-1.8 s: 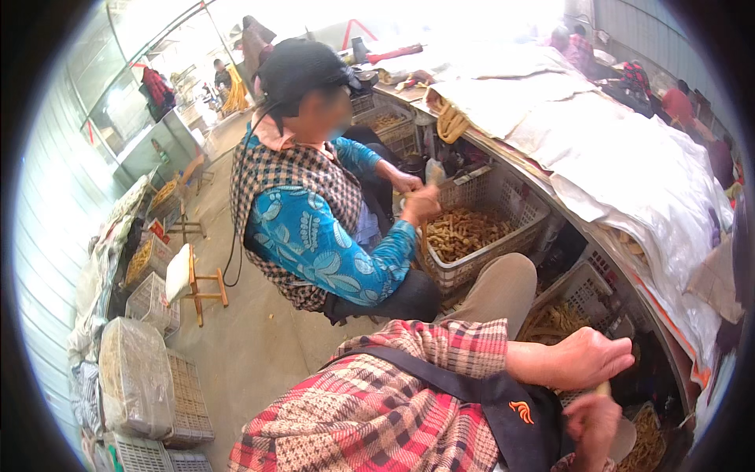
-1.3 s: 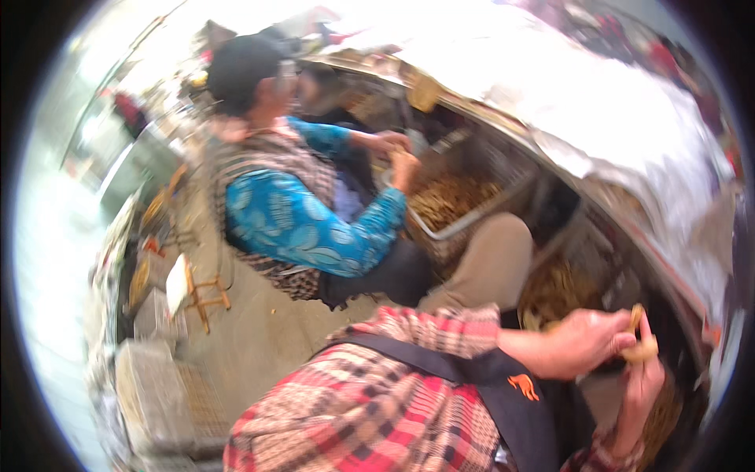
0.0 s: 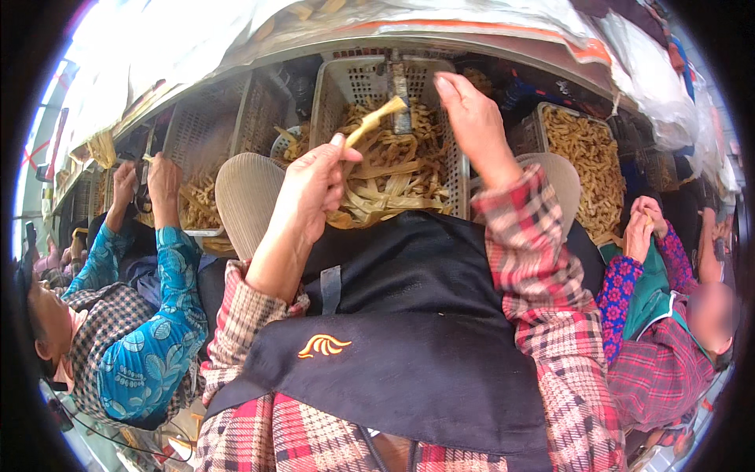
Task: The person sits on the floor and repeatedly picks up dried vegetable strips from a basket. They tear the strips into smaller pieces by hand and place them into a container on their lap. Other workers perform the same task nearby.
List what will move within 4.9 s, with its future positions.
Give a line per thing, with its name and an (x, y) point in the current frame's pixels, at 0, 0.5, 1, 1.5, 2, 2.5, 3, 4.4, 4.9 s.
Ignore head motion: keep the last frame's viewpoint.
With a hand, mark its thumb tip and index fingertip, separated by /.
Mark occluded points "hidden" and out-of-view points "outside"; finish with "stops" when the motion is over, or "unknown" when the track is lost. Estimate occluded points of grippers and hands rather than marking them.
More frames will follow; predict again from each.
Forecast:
long yellow dried strip: (357, 136) (422, 189) (403, 165) (328, 96) (384, 131) (411, 208) (430, 186) (321, 116) (375, 211)
left hand: (338, 136)/(354, 160) (420, 171)/(432, 205) (400, 139)/(414, 161) (317, 87)/(326, 110) (361, 124)/(376, 141) (397, 139)/(416, 147) (433, 168)/(462, 212) (314, 106)/(325, 126) (353, 114)/(376, 137)
right hand: (439, 83)/(430, 79) (436, 210)/(404, 179) (428, 133)/(419, 135) (425, 49)/(418, 69) (394, 102)/(400, 89) (425, 228)/(413, 221) (436, 188)/(417, 108) (419, 70)/(411, 84) (377, 183)/(376, 196)

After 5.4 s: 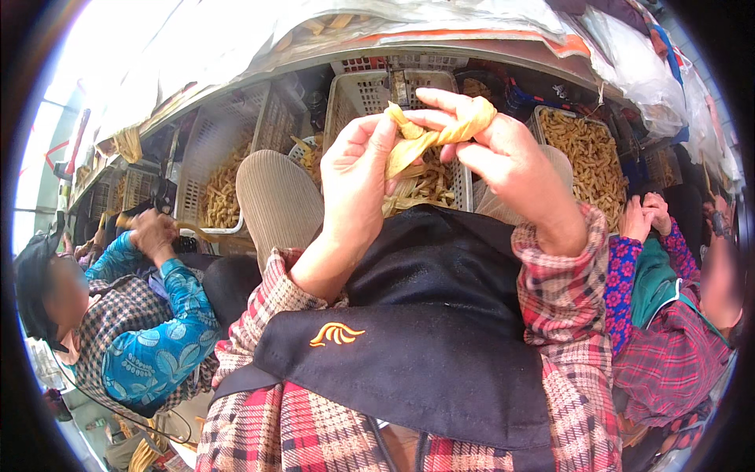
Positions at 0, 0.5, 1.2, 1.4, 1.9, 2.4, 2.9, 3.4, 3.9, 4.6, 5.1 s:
long yellow dried strip: (422, 139) (395, 132) (344, 90) (342, 120) (379, 156) (394, 153) (391, 144) (377, 130) (378, 94) (408, 126) (400, 133)
left hand: (386, 119)/(401, 119) (387, 127)/(391, 138) (329, 95)/(341, 109) (333, 120)/(345, 132) (373, 115)/(380, 140) (381, 137)/(413, 144) (404, 164)/(393, 157) (340, 125)/(355, 140) (367, 95)/(370, 105) (391, 116)/(401, 138) (373, 119)/(399, 122)
right hand: (455, 138)/(426, 108) (410, 120)/(408, 119) (415, 54)/(409, 73) (434, 76)/(424, 91) (410, 136)/(391, 162) (397, 173)/(379, 140) (409, 124)/(401, 128) (467, 73)/(456, 85) (420, 62)/(412, 74) (421, 90)/(426, 77) (421, 139)/(400, 116)

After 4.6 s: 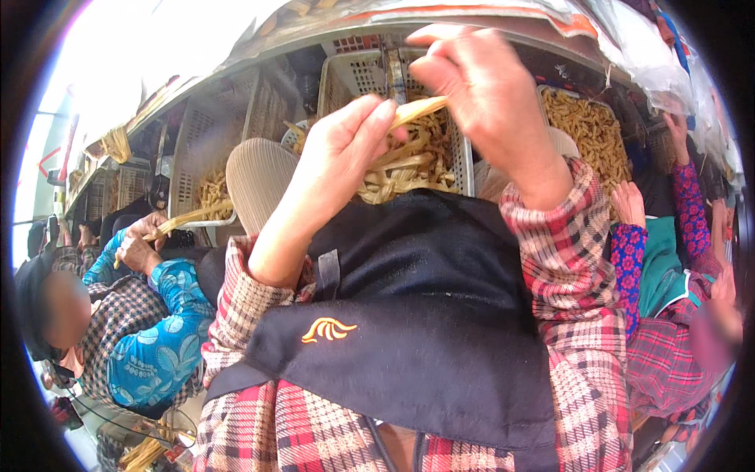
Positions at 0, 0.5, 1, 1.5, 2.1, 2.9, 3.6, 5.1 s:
long yellow dried strip: (407, 113) (399, 119) (396, 132) (364, 134) (347, 137) (363, 149) (444, 123) (339, 161)
left hand: (387, 102)/(399, 125) (368, 105)/(397, 107) (385, 126)/(395, 147) (344, 104)/(376, 124) (351, 108)/(368, 119) (290, 61)/(348, 58) (345, 175)/(363, 213) (294, 78)/(320, 86)
right hand: (421, 74)/(425, 58) (422, 127)/(397, 102) (432, 91)/(415, 99) (442, 54)/(422, 69) (446, 67)/(434, 74) (380, 166)/(375, 188) (452, 125)/(423, 136) (380, 207)/(391, 221)

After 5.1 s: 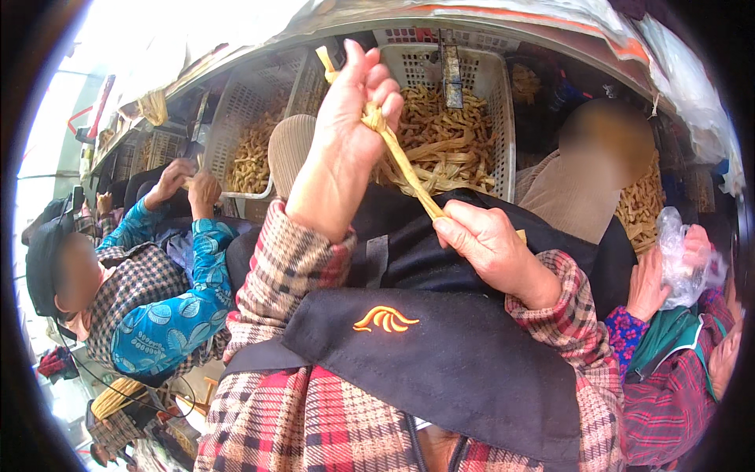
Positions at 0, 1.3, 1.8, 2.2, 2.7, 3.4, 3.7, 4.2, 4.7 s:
long yellow dried strip: (399, 156) (400, 64) (460, 126) (487, 136) (509, 144) (482, 169) (544, 180) (536, 226) (547, 185)
left hand: (352, 49)/(383, 62) (387, 67)/(393, 74) (453, 89)/(460, 99) (450, 153)/(473, 170) (477, 138)/(485, 133) (473, 122)/(506, 119) (517, 195)/(533, 170) (514, 189)/(515, 172) (516, 159)/(511, 141)
right hand: (442, 220)/(450, 236) (459, 63)/(466, 61) (453, 106)/(454, 109) (546, 147)/(536, 80) (548, 159)/(543, 127) (521, 213)/(534, 203) (562, 169)/(553, 164) (581, 231)/(563, 233) (578, 222)/(581, 210)

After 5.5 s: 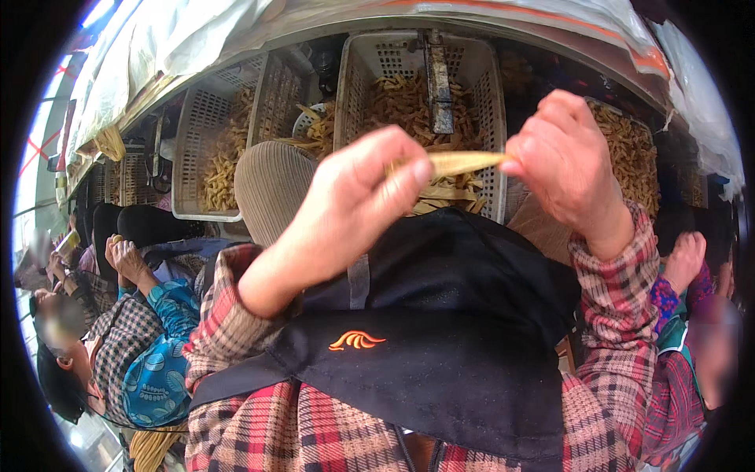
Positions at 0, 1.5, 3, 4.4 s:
long yellow dried strip: (454, 163) (437, 63) hidden hidden
left hand: (426, 165)/(419, 172) (414, 58)/(428, 67) (321, 58)/(336, 60) (393, 155)/(424, 163)
right hand: (498, 159)/(520, 150) (457, 71)/(457, 61) (448, 137)/(445, 124) (436, 284)/(421, 256)

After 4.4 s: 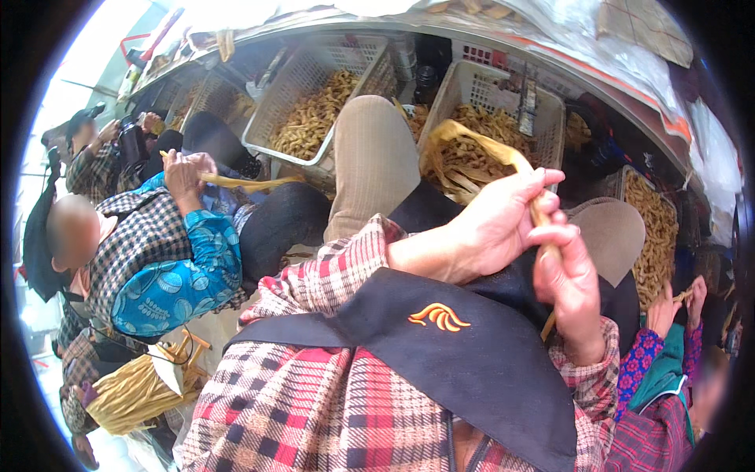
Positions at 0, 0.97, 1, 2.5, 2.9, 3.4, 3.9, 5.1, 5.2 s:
second long yellow dried strip: (519, 171) (531, 199) (536, 200) (557, 262) (555, 249) (530, 243) (542, 188) (493, 120) (492, 105)
left hand: (527, 154)/(546, 169) (526, 189)/(535, 171) (530, 187)/(536, 169) (521, 260)/(523, 243) (541, 184)/(558, 210) (547, 224)/(540, 219) (518, 126)/(526, 128) (495, 109)/(491, 127) (487, 100)/(489, 118)
right hand: (550, 257)/(539, 234) (553, 168)/(545, 181) (552, 171)/(539, 187) (568, 275)/(577, 265) (625, 239)/(597, 244) (535, 248)/(523, 239) (562, 227)/(540, 239) (571, 140)/(573, 134) (563, 150)/(565, 147)

